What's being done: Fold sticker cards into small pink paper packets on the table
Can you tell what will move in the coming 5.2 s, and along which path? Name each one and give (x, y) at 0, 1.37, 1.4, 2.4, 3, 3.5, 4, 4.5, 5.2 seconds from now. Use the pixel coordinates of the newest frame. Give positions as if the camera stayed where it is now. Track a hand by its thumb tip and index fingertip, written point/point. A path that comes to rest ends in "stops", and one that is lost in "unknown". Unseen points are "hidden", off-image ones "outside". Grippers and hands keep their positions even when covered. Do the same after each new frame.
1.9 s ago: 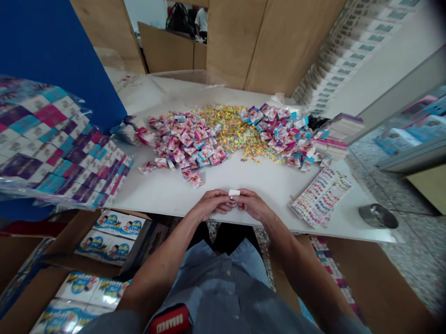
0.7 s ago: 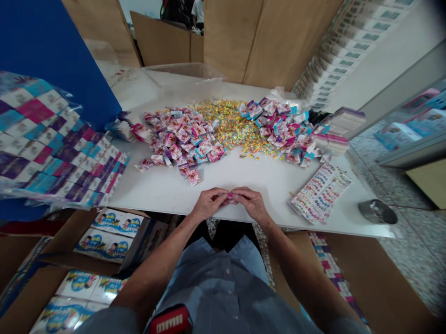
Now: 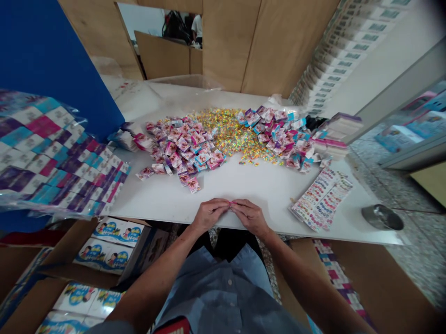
colorful sticker card: hidden (322, 183) (322, 183) (248, 222) (242, 220) (237, 214) (254, 194) (257, 187) (265, 188)
small yellow wrapped candy: hidden hidden hidden hidden hidden hidden (244, 160) (251, 180) (272, 186)
left hand: (227, 207)/(230, 205) (217, 192)/(214, 191) (217, 192)/(214, 192) (251, 207)/(257, 228) (244, 225)/(243, 228) (242, 214)/(238, 213) (243, 165)/(244, 161) (251, 180)/(252, 181) (275, 179)/(272, 181)
right hand: (234, 210)/(229, 206) (316, 187)/(316, 183) (317, 187)/(316, 183) (261, 219)/(260, 220) (250, 215)/(248, 215) (246, 216)/(240, 214) (265, 194)/(260, 194) (272, 189)/(266, 187) (276, 190)/(271, 188)

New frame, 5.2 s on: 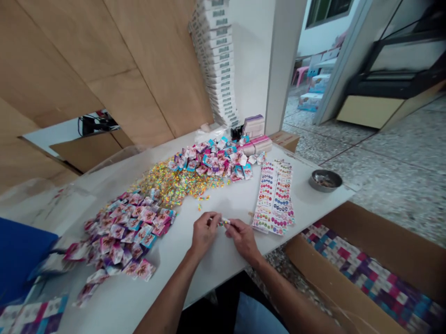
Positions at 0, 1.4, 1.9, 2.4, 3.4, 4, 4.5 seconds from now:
small pink paper box: hidden (204, 257) (203, 259) (202, 271) (206, 271) (207, 265) (207, 261)
colorful sticker card: (224, 223) (211, 228) (217, 222) (214, 249) (221, 250) hidden hidden
small yellow wrapped candy: (221, 223) (208, 234) (208, 232) (201, 262) (208, 266) hidden hidden
left hand: (219, 215)/(220, 216) (205, 257)/(204, 256) (206, 273)/(206, 260) (207, 274)/(208, 263) (208, 277)/(209, 261) (209, 275)/(209, 260) (206, 275)/(200, 251)
right hand: (226, 225)/(222, 225) (206, 234)/(206, 236) (207, 233)/(209, 236) (205, 267)/(203, 263) (211, 262)/(212, 265) (213, 270)/(205, 268) (214, 268)/(207, 268)

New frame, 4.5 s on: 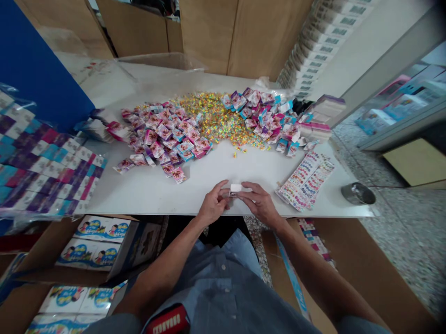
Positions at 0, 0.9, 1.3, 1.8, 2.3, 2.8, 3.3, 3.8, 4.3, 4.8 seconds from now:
small pink paper box: (235, 191) (230, 188) (229, 189) (230, 190) (230, 189) (171, 131) hidden hidden hidden hidden
colorful sticker card: hidden hidden hidden hidden hidden hidden (307, 168) (307, 162) (246, 202) (236, 202)
left hand: (231, 199)/(229, 182) (229, 188)/(229, 186) (228, 190)/(230, 187) (228, 192)/(231, 189) (226, 194)/(233, 191) (181, 132)/(177, 129) (222, 185)/(224, 185) (228, 187)/(228, 189) (242, 193)/(250, 210) (236, 209)/(234, 214)
right hand: (240, 198)/(234, 195) (233, 189)/(231, 186) (235, 191)/(231, 188) (235, 192)/(231, 189) (235, 195)/(229, 190) (286, 170)/(282, 169) (299, 174)/(306, 165) (308, 172)/(304, 172) (253, 204)/(253, 204) (244, 199)/(244, 195)

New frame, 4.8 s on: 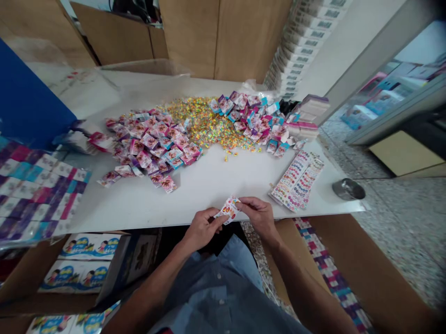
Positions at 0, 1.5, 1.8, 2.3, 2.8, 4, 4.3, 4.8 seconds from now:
small blue paper box: hidden hidden hidden (289, 142) (282, 146) (219, 204) (214, 206) (208, 206)
colorful sticker card: (229, 210) (248, 174) (260, 178) (257, 179) (254, 180) (225, 194) (222, 199) hidden
small yellow wrapped candy: hidden (246, 177) (259, 178) (257, 179) (255, 181) (228, 193) hidden hidden
left hand: (229, 217)/(228, 222) (242, 178)/(246, 178) (254, 179)/(258, 182) (290, 149)/(283, 145) (285, 153)/(280, 149) (215, 200)/(221, 196) (220, 211)/(223, 205) (206, 210)/(212, 205)
right hand: (237, 205)/(237, 202) (254, 177)/(251, 177) (260, 179)/(256, 177) (252, 182)/(250, 181) (255, 182)/(252, 182) (226, 198)/(225, 195) (223, 203)/(222, 203) (213, 211)/(205, 209)

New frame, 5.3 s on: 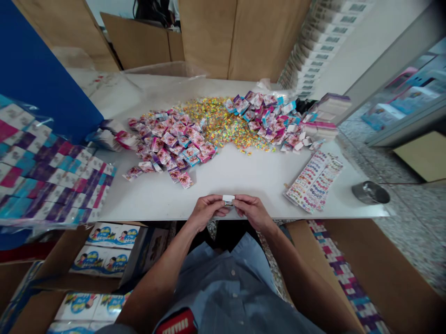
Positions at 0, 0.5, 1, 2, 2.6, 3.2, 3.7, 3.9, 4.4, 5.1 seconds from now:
small blue paper box: (228, 200) (226, 201) (228, 203) (176, 129) hidden hidden hidden hidden hidden hidden
colorful sticker card: hidden hidden hidden hidden (317, 163) (323, 158) (254, 199) (248, 202) stops
left hand: (228, 202)/(227, 200) (227, 204)/(228, 199) (226, 204)/(229, 201) (191, 131)/(183, 122) (226, 171)/(225, 172) (229, 170)/(226, 174) (250, 183)/(253, 203) (257, 203)/(253, 212) (246, 209)/(243, 217) (245, 200)/(242, 202)
right hand: (234, 200)/(231, 198) (232, 205)/(228, 201) (233, 205)/(228, 202) (238, 195)/(234, 196) (301, 170)/(307, 161) (320, 166)/(318, 169) (261, 202)/(261, 203) (256, 196)/(255, 197) (252, 197)/(249, 195) (249, 201)/(244, 201)

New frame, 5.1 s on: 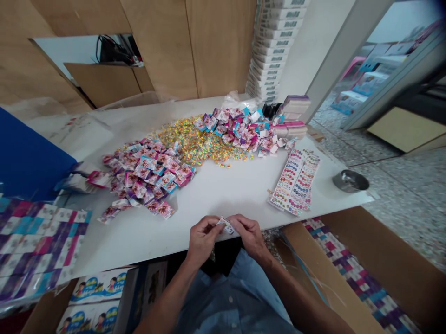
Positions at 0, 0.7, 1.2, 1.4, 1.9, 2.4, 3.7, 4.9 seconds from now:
small purple paper box: hidden hidden hidden hidden hidden (234, 122) (232, 217) (218, 221)
colorful sticker card: (227, 227) (241, 199) (255, 183) (255, 181) (253, 182) (250, 181) (237, 213) hidden
small yellow wrapped candy: hidden (224, 159) (246, 182) (253, 184) (256, 182) (250, 183) (236, 211) hidden
left hand: (224, 224)/(223, 225) (231, 167)/(230, 168) (246, 181)/(245, 189) (254, 181)/(252, 188) (251, 164)/(246, 170) (243, 124)/(238, 129) (235, 219)/(234, 208) (222, 230)/(222, 225)
right hand: (229, 223)/(225, 224) (246, 200)/(240, 200) (261, 184)/(256, 182) (262, 182)/(256, 181) (259, 182)/(254, 180) (253, 183)/(248, 181) (238, 213)/(236, 212) (222, 221)/(220, 226)

